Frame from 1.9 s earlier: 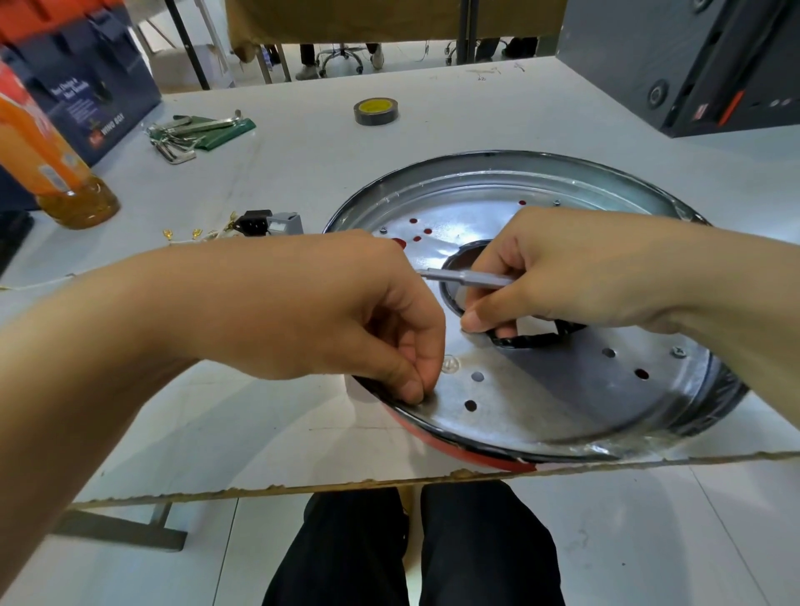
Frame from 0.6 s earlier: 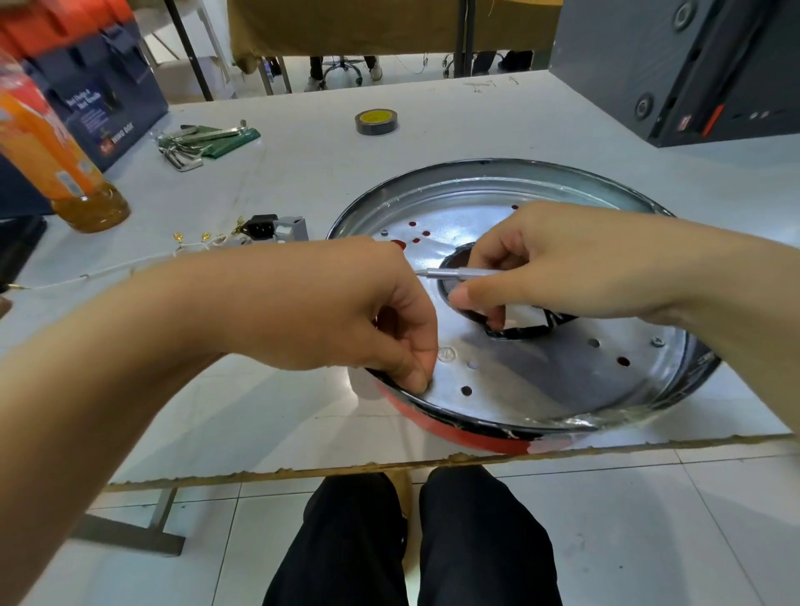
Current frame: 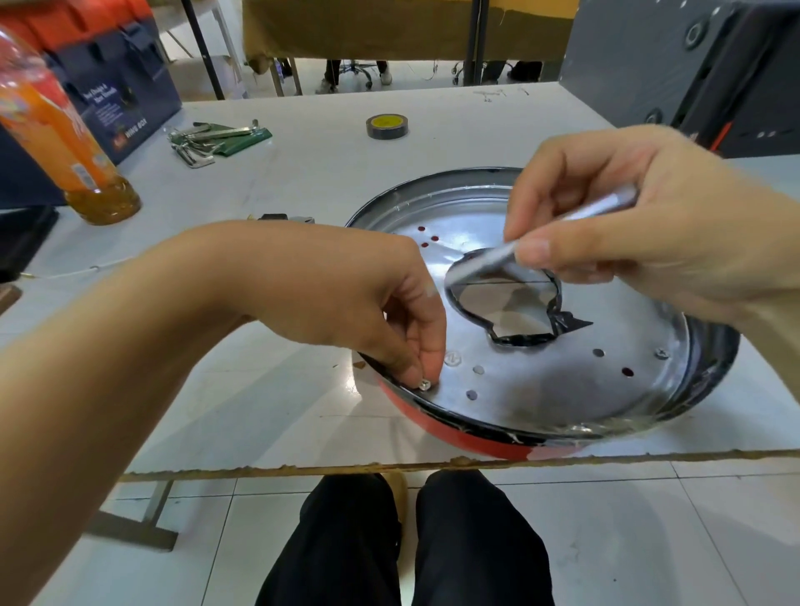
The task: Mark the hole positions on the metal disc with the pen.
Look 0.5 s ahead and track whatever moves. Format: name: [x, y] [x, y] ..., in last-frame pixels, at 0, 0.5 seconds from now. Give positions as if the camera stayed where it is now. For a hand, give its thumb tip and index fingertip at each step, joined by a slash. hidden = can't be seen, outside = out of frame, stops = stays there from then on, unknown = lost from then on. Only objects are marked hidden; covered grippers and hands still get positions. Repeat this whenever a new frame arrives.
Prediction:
silver pen-shaped tool: [538, 240] [473, 297]
right hand: [513, 279]/[513, 247] [446, 329]/[447, 324]

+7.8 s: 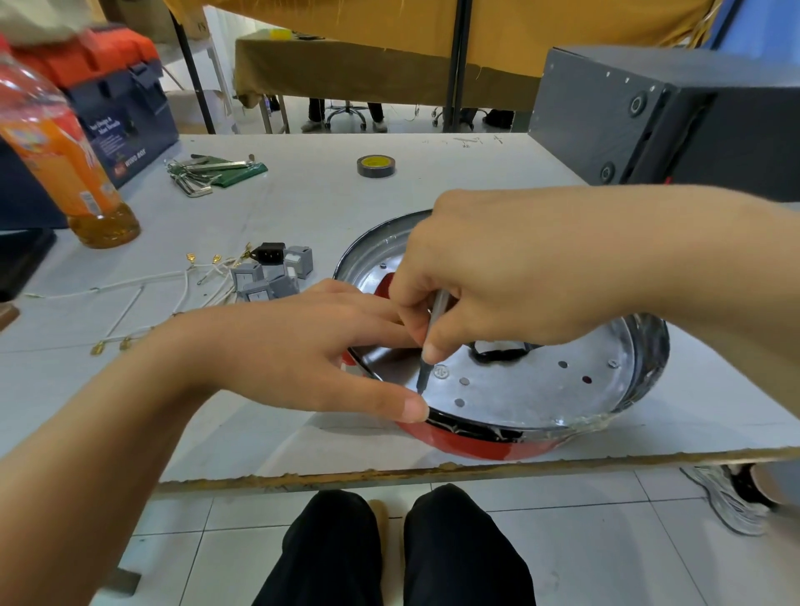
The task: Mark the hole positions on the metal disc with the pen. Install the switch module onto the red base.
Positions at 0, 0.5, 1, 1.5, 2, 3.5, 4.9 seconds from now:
metal disc with red base: [500, 327] [505, 329] [508, 328] [496, 331] [492, 329] [427, 298] [447, 285]
silver pen-shaped tool: [436, 322] [455, 318] [592, 225] hidden hidden hidden hidden
left hand: [439, 406]/[435, 384] [438, 417]/[489, 370] [475, 395]/[472, 318] [561, 446]/[531, 356] [543, 433]/[514, 383] [331, 185]/[360, 207] [335, 234]/[334, 261]
right hand: [409, 337]/[403, 332] [430, 326]/[436, 334] [604, 220]/[596, 237] [630, 303]/[621, 308] [620, 296]/[600, 301] [558, 189]/[513, 202] [557, 254]/[528, 215]

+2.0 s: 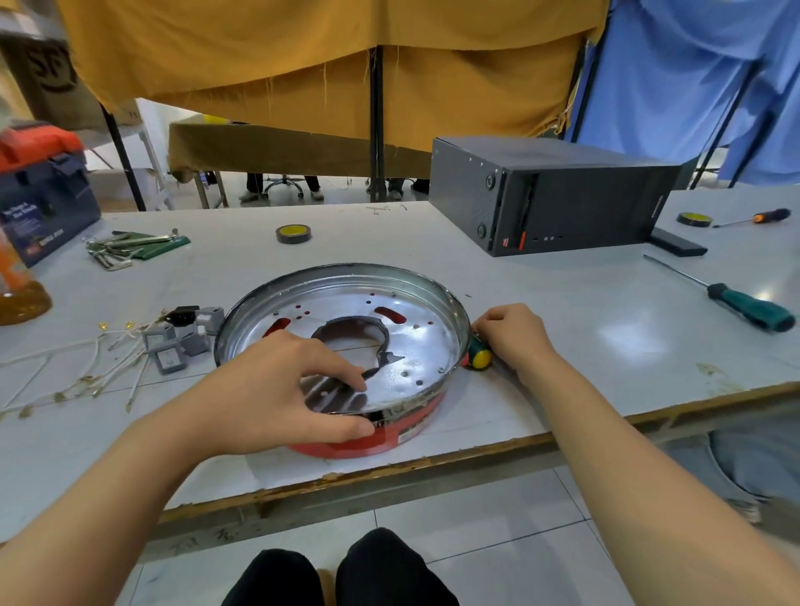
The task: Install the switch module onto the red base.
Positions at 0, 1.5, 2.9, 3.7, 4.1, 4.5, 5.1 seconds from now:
metal disc with red base: [344, 352] [315, 338] [331, 326] [305, 327] [312, 324] [300, 317] [305, 316]
left hand: [374, 423]/[373, 395] [228, 254]/[253, 270] [233, 293]/[232, 315] [236, 335]/[246, 293] [220, 326]/[237, 292] [159, 352]/[167, 324] [193, 358]/[187, 328]
right hand: [481, 325]/[468, 331] [399, 248]/[379, 258] [387, 293]/[374, 268] [328, 336]/[327, 334] [349, 322]/[338, 326] [296, 337]/[289, 337] [299, 338]/[294, 332]

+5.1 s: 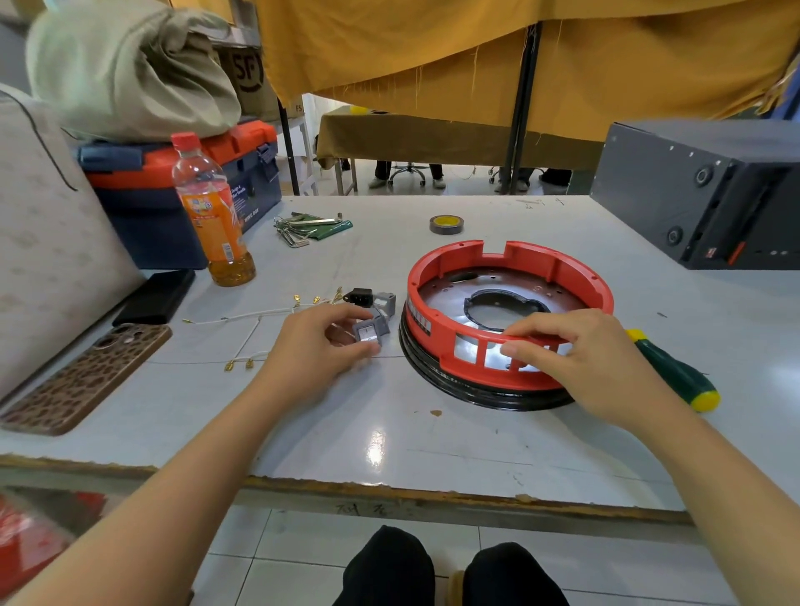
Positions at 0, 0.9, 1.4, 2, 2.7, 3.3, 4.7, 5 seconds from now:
gray rocker switch: [369, 330] [464, 360] [469, 359] [466, 354] [467, 352] [475, 351] [478, 343] [478, 343]
left hand: [380, 343]/[376, 313] [458, 374]/[463, 340] [461, 363]/[461, 350] [453, 351]/[456, 348] [458, 342]/[465, 289] [468, 344]/[472, 321] [340, 327]/[359, 293] [354, 323]/[358, 297]
right hand: [497, 343]/[493, 337] [489, 343]/[471, 325] [467, 369]/[472, 327] [464, 361]/[473, 328] [465, 355]/[479, 332] [477, 352]/[491, 334] [481, 352]/[490, 335] [492, 351]/[485, 332]

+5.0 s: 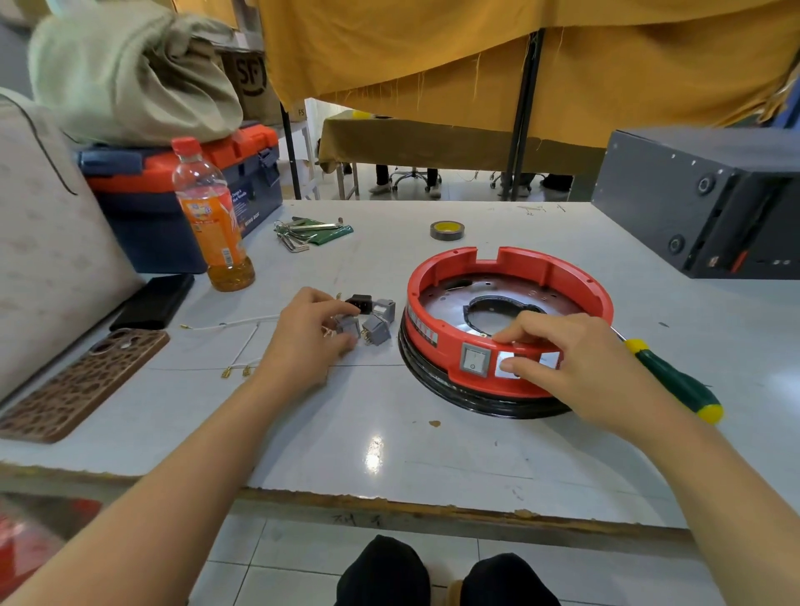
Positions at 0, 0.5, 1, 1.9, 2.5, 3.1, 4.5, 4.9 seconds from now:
metal disc with red base: [505, 327] [507, 328] [513, 328] [505, 320] [503, 300] [503, 301] [500, 300] [497, 298]
gray rocker switch: [346, 327] [477, 359] [519, 382] [515, 355] [507, 326] [506, 325] [501, 321] [501, 321]
left hand: [353, 330]/[357, 304] [475, 374]/[478, 333] [513, 383]/[518, 366] [522, 360]/[511, 332] [510, 335]/[504, 308] [511, 333]/[508, 311] [397, 268]/[415, 263] [400, 337]/[397, 301]
right hand: [492, 362]/[485, 342] [515, 356]/[520, 346] [519, 371]/[524, 337] [508, 359]/[512, 330] [504, 333]/[511, 311] [506, 331]/[513, 309] [507, 316]/[508, 302] [521, 315]/[509, 297]

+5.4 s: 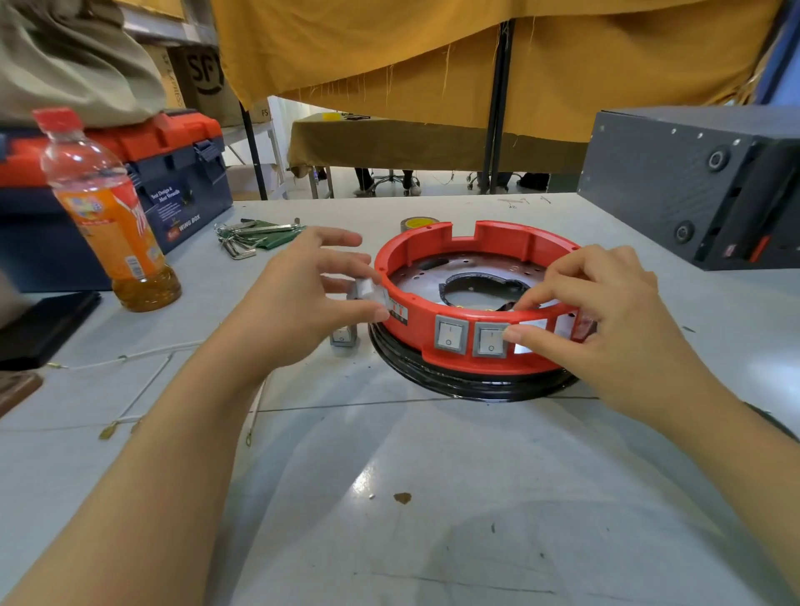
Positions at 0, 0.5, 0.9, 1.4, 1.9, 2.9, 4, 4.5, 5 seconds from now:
gray rocker switch: [368, 295] [421, 274] [456, 298] [512, 320] [513, 328] [522, 342] [520, 330] [514, 332] [512, 333]
left hand: [395, 306]/[392, 272] [429, 301]/[433, 260] [473, 323]/[462, 275] [540, 355]/[508, 306] [513, 345]/[520, 293] [495, 362]/[496, 304] [528, 331]/[516, 296] [511, 327]/[505, 301] [507, 322]/[506, 302]
right hand: [510, 330]/[511, 300] [512, 328]/[511, 306] [521, 324]/[503, 295] [503, 328]/[491, 305] [513, 329]/[525, 317] [518, 345]/[515, 327] [507, 331]/[506, 294] [500, 334]/[498, 302] [497, 330]/[508, 300]

